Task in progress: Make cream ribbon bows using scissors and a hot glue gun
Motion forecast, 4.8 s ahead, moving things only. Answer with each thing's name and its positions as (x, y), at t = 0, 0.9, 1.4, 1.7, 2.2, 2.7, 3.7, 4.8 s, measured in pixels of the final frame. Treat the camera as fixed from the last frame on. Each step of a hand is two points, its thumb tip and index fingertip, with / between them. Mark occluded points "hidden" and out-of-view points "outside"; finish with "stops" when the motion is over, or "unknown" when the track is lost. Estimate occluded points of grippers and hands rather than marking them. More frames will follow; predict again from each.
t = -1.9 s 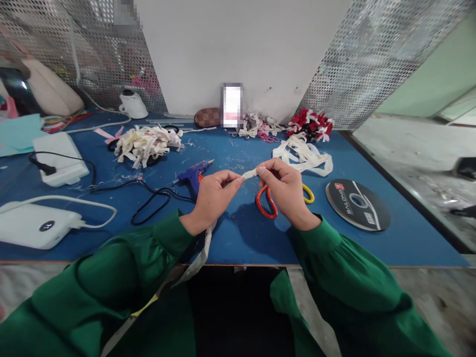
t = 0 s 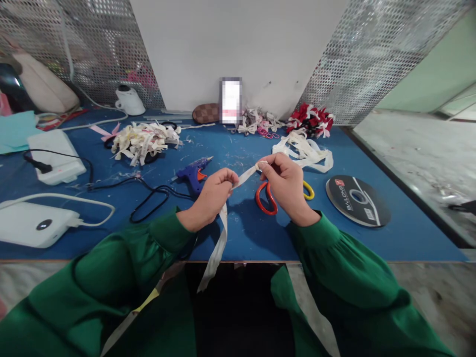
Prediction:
cream ribbon strip: (239, 180) (244, 174) (267, 152) (254, 164) (254, 179) (270, 187) (248, 151) (266, 209)
left hand: (233, 188)/(238, 182) (238, 185)/(239, 176) (238, 160)/(245, 171) (246, 173)/(258, 223) (261, 200)/(256, 184) (252, 221)/(252, 214) (217, 149)/(218, 159) (266, 190)/(264, 182)
right hand: (262, 162)/(261, 169) (300, 141)/(298, 146) (342, 130)/(337, 134) (319, 133)/(317, 138) (289, 143)/(291, 149) (312, 133)/(309, 143) (332, 135)/(330, 139) (264, 163)/(264, 169)

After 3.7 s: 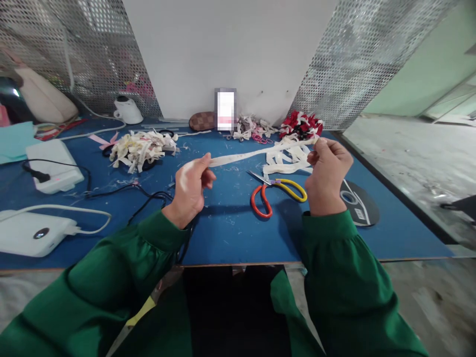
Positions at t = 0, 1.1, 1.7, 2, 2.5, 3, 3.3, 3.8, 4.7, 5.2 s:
cream ribbon strip: (242, 157) (259, 211) (243, 191) (245, 179) (244, 178) (242, 179) (242, 179) (244, 177) (239, 183) (240, 184)
left hand: (212, 156)/(213, 165) (259, 193)/(257, 186) (237, 195)/(240, 200) (243, 180)/(246, 178) (246, 185)/(239, 184) (240, 181)/(232, 189) (239, 180)/(233, 181) (240, 182)/(239, 190) (238, 182)/(237, 188) (241, 180)/(241, 187)
right hand: (319, 140)/(317, 144) (256, 168)/(256, 174) (274, 156)/(274, 161) (261, 166)/(262, 170) (260, 166)/(260, 171) (257, 168)/(258, 173) (256, 168)/(257, 173) (255, 168)/(254, 173) (242, 180)/(242, 185) (239, 180)/(243, 183)

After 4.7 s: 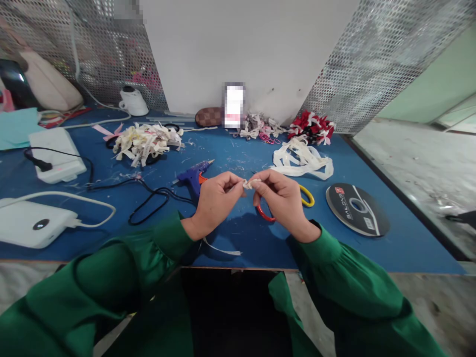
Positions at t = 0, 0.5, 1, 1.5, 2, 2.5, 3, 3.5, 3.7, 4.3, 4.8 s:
left hand: (246, 184)/(245, 189) (250, 182)/(249, 189) (251, 185)/(255, 191) (247, 180)/(250, 185) (250, 184)/(242, 189) (247, 182)/(238, 182) (244, 180)/(244, 185) (247, 181)/(246, 185) (248, 181)/(251, 184) (251, 183)/(253, 187) (241, 185)/(242, 182)
right hand: (251, 182)/(251, 188) (247, 182)/(252, 185) (252, 180)/(256, 182) (255, 179)/(253, 179) (264, 173)/(261, 173) (263, 176)/(260, 173) (258, 178)/(256, 176) (249, 181)/(253, 184) (249, 180)/(254, 183) (252, 181)/(248, 183) (266, 171)/(262, 174)

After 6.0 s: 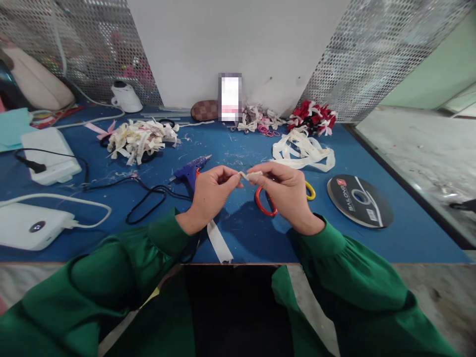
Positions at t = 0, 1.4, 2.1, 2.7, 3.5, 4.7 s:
cream ribbon strip: (244, 176) (246, 175) (248, 174) (244, 178) (250, 175) (260, 169)
left hand: (242, 176)/(242, 182) (240, 180)/(240, 177) (244, 177)/(238, 179) (242, 175)/(242, 182) (243, 180)/(249, 181) (247, 181)/(236, 194)
right hand: (250, 175)/(249, 175) (265, 163)/(262, 165) (262, 164)/(261, 167) (246, 177)/(245, 180) (248, 175)/(244, 175) (282, 152)/(280, 155)

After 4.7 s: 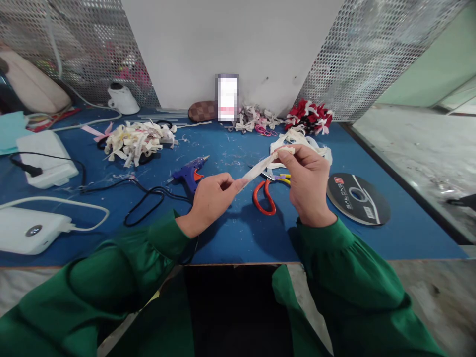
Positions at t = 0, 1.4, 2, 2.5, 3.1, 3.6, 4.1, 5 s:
cream ribbon strip: (258, 169) (250, 172) (251, 173) (245, 177) (249, 173) (250, 173) stops
left hand: (244, 181)/(235, 194) (242, 179)/(233, 186) (242, 179)/(242, 178) (241, 175)/(239, 183) (244, 179)/(248, 180) (241, 178)/(238, 176) (245, 180)/(237, 185) (242, 177)/(241, 185)
right hand: (279, 151)/(277, 155) (262, 163)/(259, 166) (260, 164)/(259, 166) (243, 178)/(242, 179) (246, 174)/(243, 172) (261, 163)/(260, 167) stops

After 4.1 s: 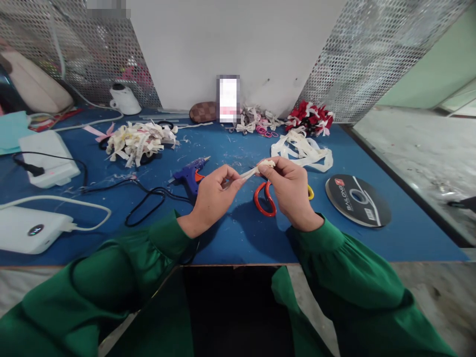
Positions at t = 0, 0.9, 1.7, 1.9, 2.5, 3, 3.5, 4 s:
left hand: (245, 181)/(237, 186) (242, 178)/(242, 186) (243, 179)/(248, 184) (243, 181)/(248, 183) (241, 176)/(242, 176) (250, 188)/(241, 184) (244, 179)/(237, 181) (243, 179)/(242, 185)
right hand: (260, 166)/(260, 168) (260, 165)/(260, 168) (249, 175)/(247, 176) (248, 175)/(244, 173) (258, 167)/(258, 170) (258, 165)/(260, 170) (260, 165)/(262, 168) (254, 170)/(255, 173)

